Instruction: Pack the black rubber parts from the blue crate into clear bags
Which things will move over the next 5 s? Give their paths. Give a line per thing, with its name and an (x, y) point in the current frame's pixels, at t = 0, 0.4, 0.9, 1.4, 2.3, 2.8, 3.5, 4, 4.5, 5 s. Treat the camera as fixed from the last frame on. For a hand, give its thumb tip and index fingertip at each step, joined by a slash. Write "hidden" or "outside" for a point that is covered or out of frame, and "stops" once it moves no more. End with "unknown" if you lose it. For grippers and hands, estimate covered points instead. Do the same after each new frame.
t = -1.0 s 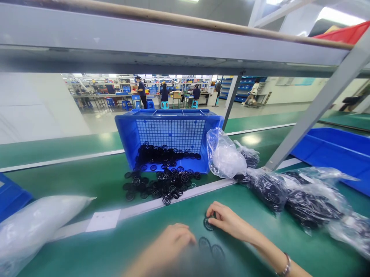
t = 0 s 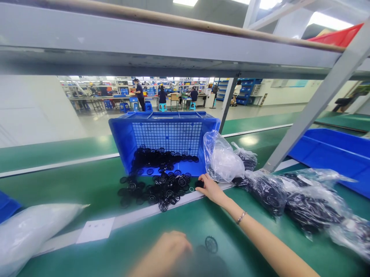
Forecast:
black spoked rubber wheel: (199, 184) (204, 187) (210, 202) (225, 237) (224, 250) stops
black spoked rubber wheel: hidden hidden hidden hidden (195, 222) (188, 220) (178, 218) (178, 257) stops
black spoked rubber wheel: hidden hidden hidden hidden hidden hidden hidden (181, 194) (184, 227) hidden
left hand: (188, 240)/(195, 255) (187, 240)/(195, 256) (186, 241)/(194, 255) (186, 242)/(193, 256) (184, 237)/(193, 250) (174, 223)/(183, 240) (159, 208)/(165, 203) (156, 207)/(165, 204) (155, 207)/(165, 206) (145, 205)/(156, 207)
right hand: (198, 188)/(199, 182) (204, 192)/(206, 185) (215, 206)/(209, 206) (233, 233)/(218, 224) (197, 212)/(195, 212) (189, 212)/(188, 215) (183, 211)/(182, 213) (179, 201)/(178, 195) (187, 219)/(185, 220) (181, 225)/(177, 229)

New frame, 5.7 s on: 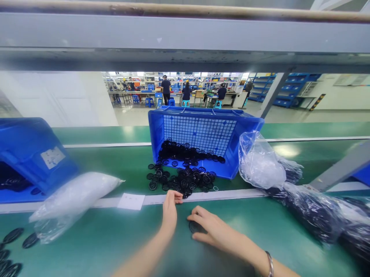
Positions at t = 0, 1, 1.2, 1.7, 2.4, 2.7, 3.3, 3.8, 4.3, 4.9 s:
black spoked rubber wheel: hidden (191, 193) (192, 195) (194, 200) (198, 208) (206, 226) (206, 226) (207, 229) (210, 239) (210, 239)
black spoked rubber wheel: hidden (185, 197) (183, 196) (183, 196) (183, 196) (182, 195) (205, 207) (224, 232) (225, 240) (225, 240)
left hand: (172, 191)/(180, 197) (172, 190)/(180, 197) (172, 191)/(180, 197) (172, 190)/(180, 197) (172, 191)/(179, 197) (175, 191)/(179, 193) (185, 198)/(190, 204) (199, 211)/(211, 220) (197, 206)/(210, 219) (196, 206)/(208, 221)
right hand: (195, 230)/(189, 220) (192, 197)/(189, 194) (193, 198)/(191, 195) (194, 230)/(199, 236) (196, 204)/(195, 205) (201, 208)/(202, 213) (204, 202)/(201, 205) (223, 220)/(218, 226) (202, 182)/(201, 177) (197, 180)/(195, 178)

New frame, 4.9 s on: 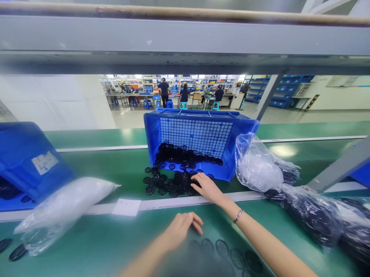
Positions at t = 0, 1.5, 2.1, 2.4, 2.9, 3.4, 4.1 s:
black spoked rubber wheel: (195, 182) (207, 192) hidden hidden hidden hidden hidden
black spoked rubber wheel: hidden hidden hidden (196, 190) (193, 197) (211, 237) (211, 237)
right hand: (194, 184)/(192, 182) (207, 194)/(204, 194) (195, 188)/(192, 189) (195, 194)/(193, 191) (195, 196)/(195, 197) (209, 204)/(209, 208) (205, 197)/(203, 196)

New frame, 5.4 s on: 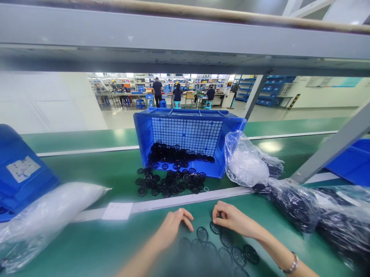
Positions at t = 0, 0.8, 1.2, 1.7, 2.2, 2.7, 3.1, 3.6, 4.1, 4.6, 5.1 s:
black spoked rubber wheel: (202, 235) (202, 235) (202, 235) (202, 235) (202, 235) (202, 235) (202, 235) (202, 235) (202, 235) (197, 245) (192, 256)
black spoked rubber wheel: (216, 226) (220, 240) stops
black spoked rubber wheel: hidden (191, 186) (206, 206) (213, 226) stops
black spoked rubber wheel: hidden hidden hidden hidden (195, 187) (226, 227) (226, 228) (226, 228) (226, 228) (219, 228) (218, 251)
black spoked rubber wheel: hidden hidden hidden hidden hidden hidden (201, 182) (200, 182) (244, 235) (232, 234) (230, 245)
left hand: (180, 206)/(194, 221) (181, 206)/(195, 221) (181, 206)/(194, 221) (181, 206)/(194, 221) (181, 206)/(194, 222) (181, 207)/(194, 222) (181, 207)/(194, 221) (181, 207)/(194, 222) (184, 210)/(195, 221) (215, 244)/(220, 227) (201, 224)/(217, 232)
right hand: (213, 218)/(216, 220) (190, 187)/(188, 186) (206, 202)/(204, 202) (210, 203)/(211, 213) (196, 188)/(193, 187) (224, 214)/(224, 217) (203, 184)/(200, 180) (201, 181)/(199, 181) (241, 220)/(238, 222) (242, 242)/(227, 228) (256, 274)/(241, 253)

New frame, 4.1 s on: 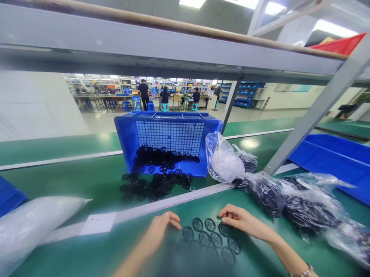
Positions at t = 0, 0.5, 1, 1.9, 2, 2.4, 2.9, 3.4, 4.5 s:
black spoked rubber wheel: (188, 234) (183, 245) (177, 258) hidden hidden hidden hidden hidden hidden
black spoked rubber wheel: (210, 225) (201, 225) (200, 248) hidden hidden hidden hidden hidden hidden
black spoked rubber wheel: (224, 229) (214, 229) (212, 240) hidden hidden hidden hidden hidden hidden
black spoked rubber wheel: hidden hidden hidden hidden (168, 186) (176, 223) (171, 239) stops
black spoked rubber wheel: hidden hidden hidden hidden hidden hidden (168, 191) (184, 209) (183, 231)
left hand: (168, 212)/(180, 222) (197, 241)/(203, 224) (184, 224)/(200, 229) (152, 198)/(164, 207) (149, 197)/(162, 206) (146, 197)/(159, 206) (137, 194)/(150, 201) stops
right hand: (222, 215)/(220, 216) (222, 235)/(209, 224) (234, 263)/(222, 246) (173, 188)/(167, 186) (172, 187)/(168, 187) (177, 218)/(177, 218) (169, 194)/(166, 190) (181, 215)/(177, 210) (169, 213)/(168, 213)

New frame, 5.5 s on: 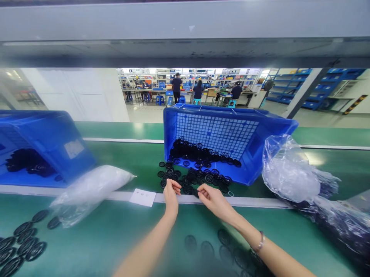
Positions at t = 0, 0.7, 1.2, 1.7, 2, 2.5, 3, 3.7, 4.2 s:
black spoked rubber wheel: (197, 192) (198, 212) hidden hidden hidden hidden hidden hidden hidden
black spoked rubber wheel: hidden hidden hidden (189, 190) (182, 226) (182, 240) stops
black spoked rubber wheel: hidden hidden hidden hidden hidden (191, 189) (194, 236) stops
black spoked rubber wheel: hidden hidden hidden hidden hidden hidden hidden (201, 217) (213, 239)
left hand: (168, 179)/(179, 187) (169, 178)/(180, 187) (169, 178)/(179, 187) (158, 174)/(169, 181) stops
right hand: (200, 195)/(198, 197) (201, 206)/(195, 207) (192, 208)/(188, 207) (189, 194)/(186, 189) (187, 232)/(183, 226) (191, 191)/(191, 187) (198, 225)/(198, 225) (202, 216)/(200, 215) (205, 198)/(205, 202)

